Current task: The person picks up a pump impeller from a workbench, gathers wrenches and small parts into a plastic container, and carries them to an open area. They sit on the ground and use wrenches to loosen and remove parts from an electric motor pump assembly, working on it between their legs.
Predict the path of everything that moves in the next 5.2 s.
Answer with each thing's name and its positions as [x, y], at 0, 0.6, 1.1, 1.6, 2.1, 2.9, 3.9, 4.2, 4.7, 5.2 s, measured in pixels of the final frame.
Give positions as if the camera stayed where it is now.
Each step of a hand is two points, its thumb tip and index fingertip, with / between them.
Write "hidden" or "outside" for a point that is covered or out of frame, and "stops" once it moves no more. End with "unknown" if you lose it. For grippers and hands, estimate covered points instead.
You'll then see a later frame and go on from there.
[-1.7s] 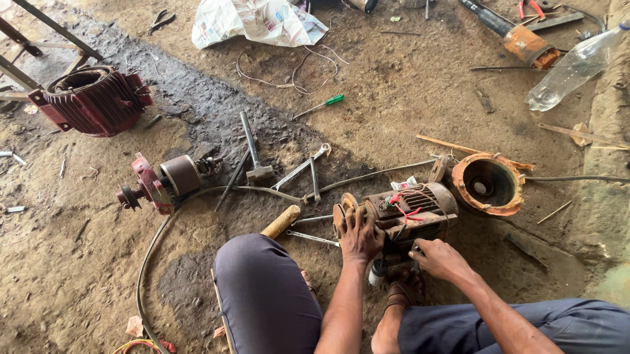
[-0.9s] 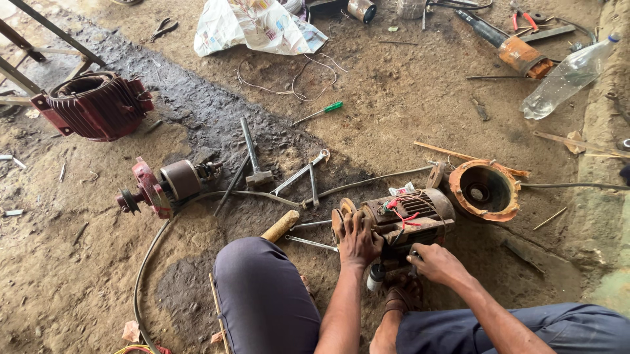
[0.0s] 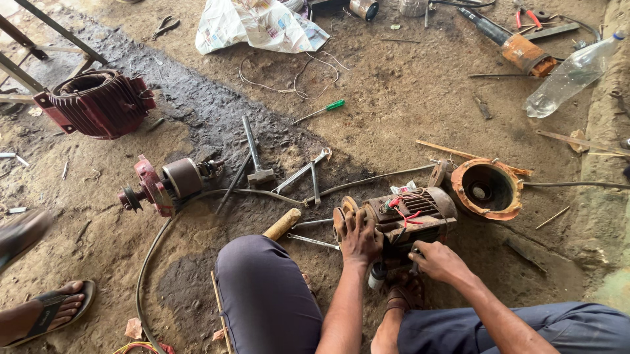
small open-ended wrench: [414, 260] [415, 260] [414, 260] [415, 259] [415, 259] [416, 259] [420, 243] [391, 285] [424, 257] [455, 315]
left hand: [377, 234]/[372, 223] [378, 234]/[371, 220] [376, 235]/[370, 221] [377, 234]/[371, 219] [377, 235]/[372, 220] [376, 234]/[372, 221] [340, 248]/[343, 251] [369, 269]/[358, 264] [403, 281]/[394, 281] [331, 245]/[329, 260]
right hand: [410, 255]/[419, 254] [410, 255]/[420, 254] [410, 255]/[419, 254] [411, 256]/[419, 253] [411, 255]/[418, 253] [411, 255]/[419, 252] [416, 250]/[414, 248] [398, 296]/[396, 295] [437, 276]/[433, 273] [455, 316]/[460, 311]

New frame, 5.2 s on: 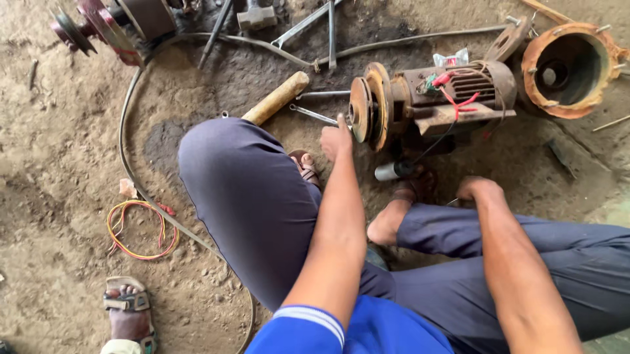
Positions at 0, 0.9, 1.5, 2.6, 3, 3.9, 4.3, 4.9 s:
electric motor pump assembly: [433, 101] [428, 94] [431, 89] [440, 83] [438, 97] [444, 79] [441, 82] [444, 87]
small open-ended wrench: [456, 201] [442, 190] stops
long ring spanner: [318, 116] [431, 85] [550, 53] [500, 120] [482, 144] [529, 117] [394, 124] [390, 121]
left hand: [341, 116]/[336, 132] [429, 130]/[413, 117] [391, 63]/[368, 47] [400, 47]/[364, 37] [400, 81]/[371, 67] [396, 54]/[379, 59] [398, 49]/[382, 55] [394, 99]/[388, 37]
right hand: [454, 201]/[460, 196] [445, 94]/[431, 93] [504, 59]/[503, 62] [474, 109]/[462, 118] [441, 136]/[437, 135] [490, 138]/[472, 149] [379, 144]/[381, 151] [383, 136]/[387, 136]

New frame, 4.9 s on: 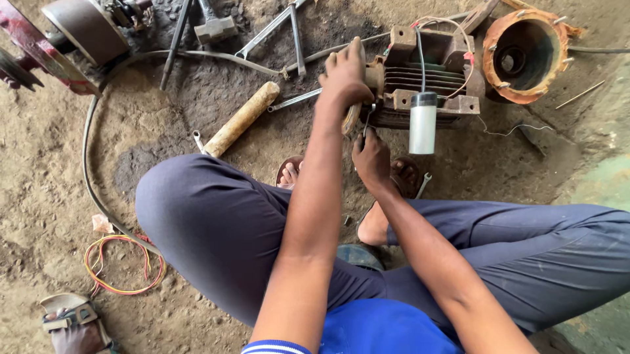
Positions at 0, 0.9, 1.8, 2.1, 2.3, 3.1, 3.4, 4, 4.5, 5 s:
long ring spanner: [366, 128] [367, 121] [373, 114] [370, 127] [368, 139] [362, 126] [355, 130] [365, 123] [374, 128] [362, 131]
left hand: [367, 99]/[354, 38] [371, 89]/[351, 40] [366, 82]/[352, 40] [369, 89]/[352, 52] [380, 87]/[351, 59] [363, 104]/[348, 59] [358, 105]/[347, 61] [373, 81]/[351, 56] [366, 56]/[346, 58] [368, 65]/[340, 58]
right hand: [360, 137]/[364, 136] [363, 123]/[356, 144] [366, 123]/[361, 146] [371, 130]/[364, 154] [370, 145]/[365, 164] [354, 132]/[349, 143] [354, 124]/[350, 131] [366, 124]/[358, 140] [362, 138]/[360, 164] [351, 139]/[356, 150]

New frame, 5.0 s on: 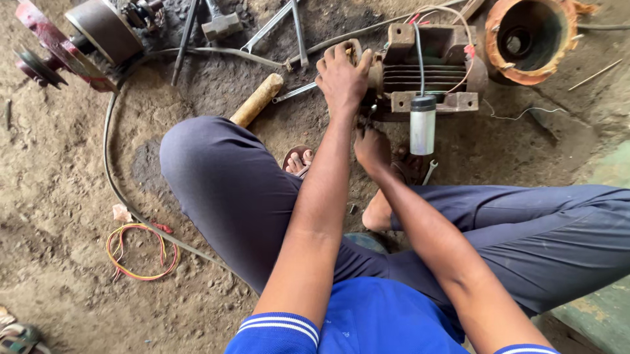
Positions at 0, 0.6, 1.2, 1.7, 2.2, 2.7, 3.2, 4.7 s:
long ring spanner: [367, 120] [367, 117] [368, 117] [372, 112] [372, 113] [373, 113] [373, 114] [368, 107]
left hand: [370, 53]/[342, 47] [369, 53]/[345, 48] [371, 57]/[349, 48] [373, 61]/[350, 48] [377, 68]/[353, 50] [378, 69]/[357, 51] [372, 56]/[357, 47] [362, 39]/[357, 48]
right hand: [356, 128]/[362, 140] [355, 129]/[358, 136] [352, 122]/[348, 139] [360, 113]/[353, 133] [356, 117]/[349, 135] [359, 112]/[352, 129] [361, 109]/[354, 126] [367, 109]/[361, 122]

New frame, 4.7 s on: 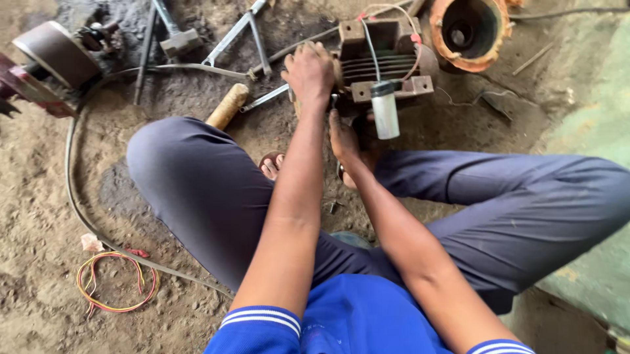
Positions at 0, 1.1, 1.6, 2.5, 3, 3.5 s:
long ring spanner: [334, 108] [332, 115] [332, 110] [329, 109] [330, 105] [317, 148]
left hand: [318, 43]/[314, 53] [319, 50]/[311, 55] [320, 50]/[312, 54] [313, 53]/[304, 52] [314, 53]/[302, 44] [315, 45]/[309, 48]
right hand: [332, 109]/[329, 124] [322, 113]/[318, 114] [332, 112]/[330, 110] [336, 90]/[320, 101] [331, 97]/[315, 124] [306, 129]/[313, 138]

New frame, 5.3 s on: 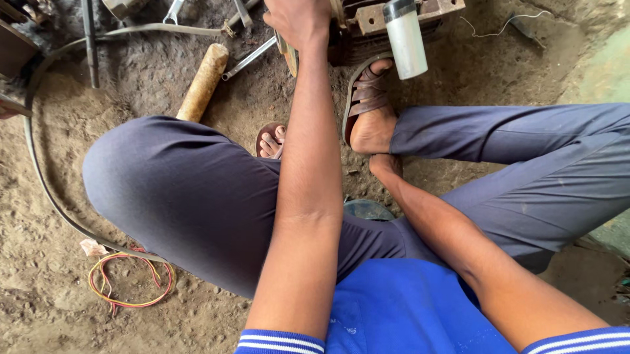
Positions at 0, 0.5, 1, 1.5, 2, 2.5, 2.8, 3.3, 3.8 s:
electric motor pump assembly: hidden hidden hidden outside outside outside outside [377, 6] [377, 19]
small open-ended wrench: hidden hidden hidden [361, 165] [358, 150] [415, 115] [357, 116] [342, 72] [348, 76]
right hand: [361, 152]/[375, 156] [367, 149]/[379, 155] [365, 149]/[376, 157] [353, 170]/[359, 182] [362, 170]/[357, 178] [401, 131]/[402, 129] [349, 116]/[348, 124] [338, 79]/[342, 78] [339, 82]/[342, 90]

